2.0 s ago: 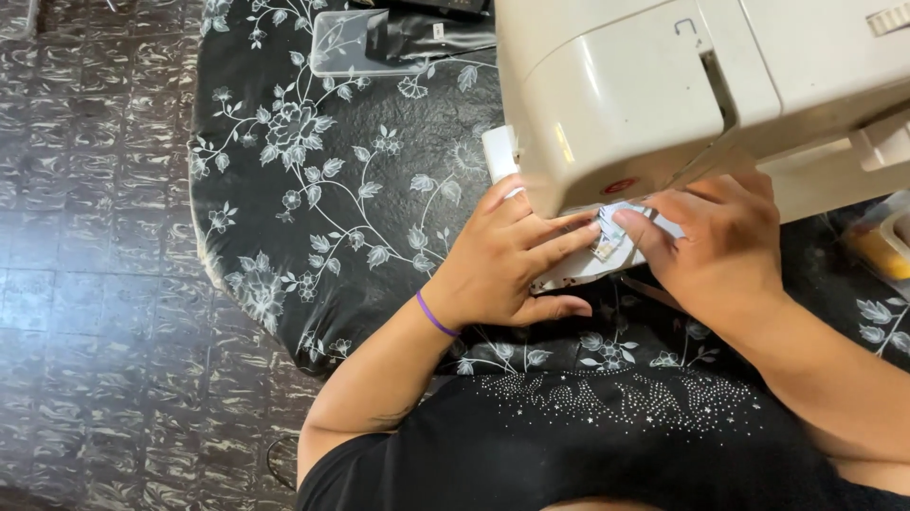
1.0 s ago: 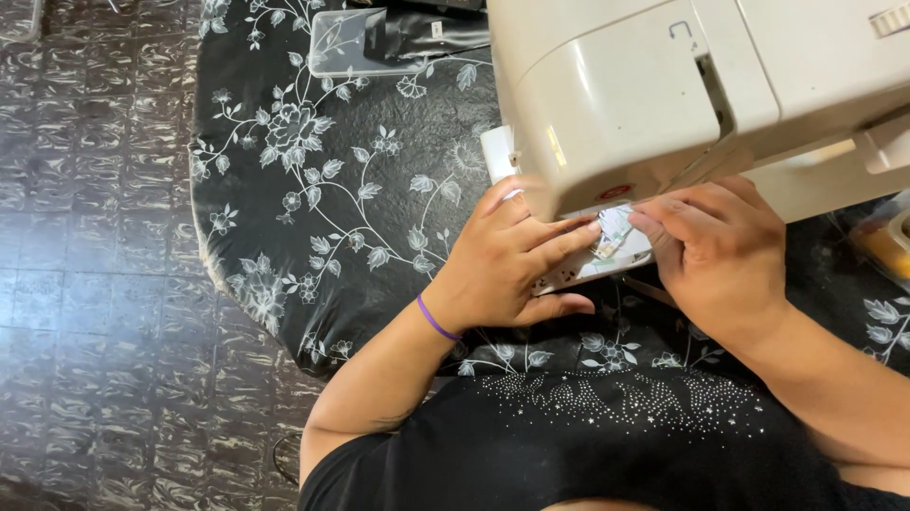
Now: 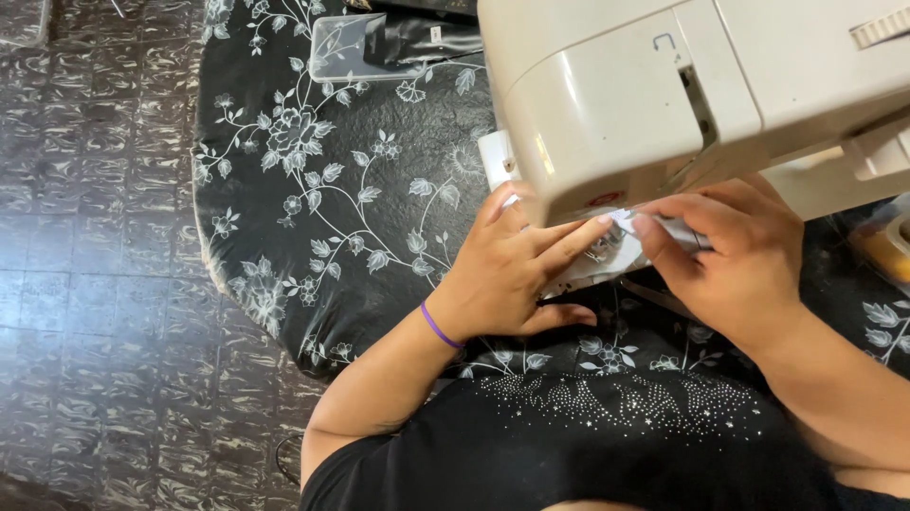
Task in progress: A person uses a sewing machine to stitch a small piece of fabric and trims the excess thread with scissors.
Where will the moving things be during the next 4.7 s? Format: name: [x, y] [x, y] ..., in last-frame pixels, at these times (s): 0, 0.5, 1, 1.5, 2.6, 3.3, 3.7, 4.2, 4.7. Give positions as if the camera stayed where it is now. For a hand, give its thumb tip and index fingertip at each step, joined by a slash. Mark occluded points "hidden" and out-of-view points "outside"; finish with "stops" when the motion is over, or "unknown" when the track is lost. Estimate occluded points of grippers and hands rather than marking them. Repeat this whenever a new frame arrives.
leaf-print white fabric piece: [609, 246] [610, 248] [614, 248] [619, 242] [613, 232] [622, 216] [618, 216] stops
metal scissors: [657, 297] [657, 297] [657, 297] [657, 297] [752, 372] [774, 380] [752, 337] [730, 311] [736, 312]
left hand: [596, 322]/[606, 220] [595, 306]/[610, 215] [593, 306]/[609, 218] [589, 310]/[612, 226] [616, 313]/[613, 277] [611, 288]/[616, 254] [605, 291]/[612, 253] stops
right hand: [638, 213]/[649, 210] [634, 223]/[637, 208] [647, 222]/[631, 227] [675, 208]/[663, 199] [776, 382]/[770, 337] [782, 418]/[780, 355] [760, 351]/[760, 317] [759, 338]/[759, 303] [748, 343]/[758, 309]

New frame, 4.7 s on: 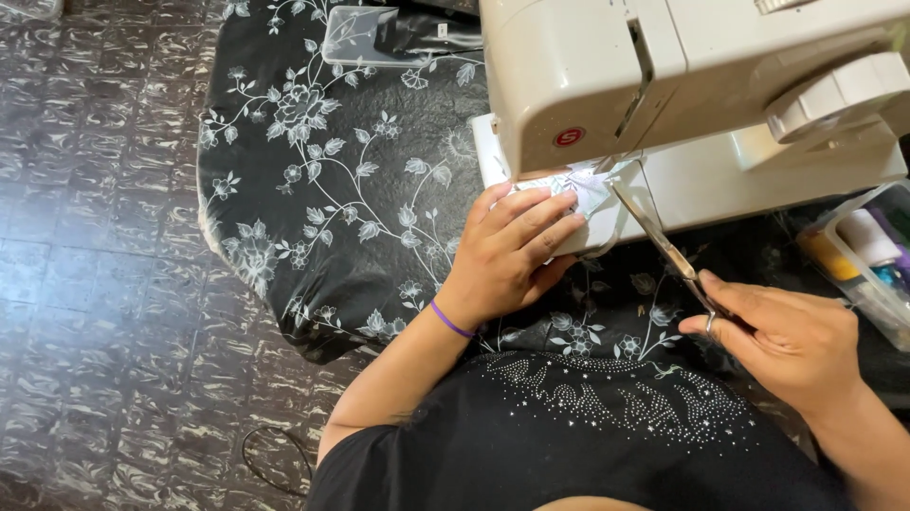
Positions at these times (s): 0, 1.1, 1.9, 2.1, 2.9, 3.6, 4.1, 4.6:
metal scissors: [678, 261] [659, 307] stops
thin white elastic strip: [613, 234] [613, 234] [675, 285] [736, 242] stops
left hand: [570, 256]/[578, 217] [572, 256]/[580, 218] [566, 256]/[576, 216] [565, 255]/[570, 210] [566, 250]/[575, 208] [571, 249]/[581, 195] stops
right hand: [698, 315]/[707, 284] [675, 237]/[681, 224] [762, 239]/[742, 228] [683, 206]/[687, 196] [587, 190]/[589, 184] [601, 194]/[602, 174] [596, 194]/[585, 179] [596, 196]/[587, 184]

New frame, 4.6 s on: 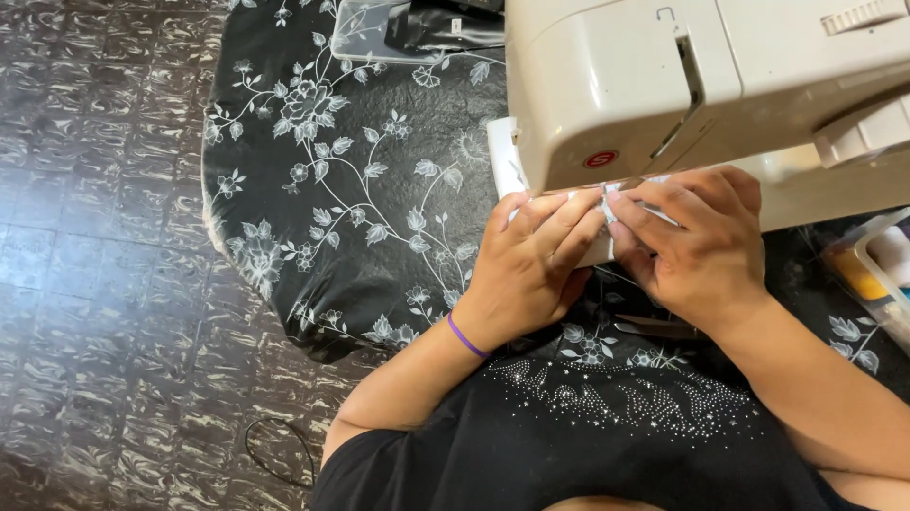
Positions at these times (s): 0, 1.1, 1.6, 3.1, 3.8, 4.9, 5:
leaf-print white fabric piece: [610, 202] [614, 201] [623, 197] [636, 199] [618, 201] [630, 188] [630, 188]
left hand: [589, 265]/[604, 209] [589, 262]/[605, 207] [579, 278]/[572, 206] [593, 263]/[583, 215] [596, 255]/[584, 203] [590, 263]/[572, 204] [589, 267]/[571, 204]
right hand: [617, 214]/[608, 201] [608, 237]/[610, 212] [569, 271]/[600, 221] [707, 147]/[679, 155] [619, 195]/[659, 196] [570, 272]/[578, 200] [570, 270]/[579, 199]

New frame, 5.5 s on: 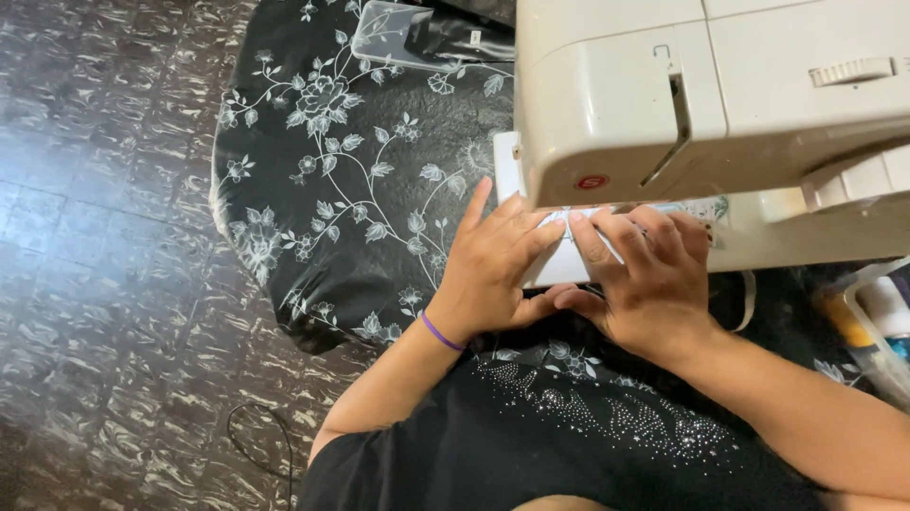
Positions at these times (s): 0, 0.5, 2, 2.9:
leaf-print white fabric piece: [623, 212] [623, 210] [611, 208] [603, 204]
right hand: [556, 298]/[574, 216] [551, 297]/[575, 212] [564, 294]/[589, 212] [568, 269]/[623, 217]

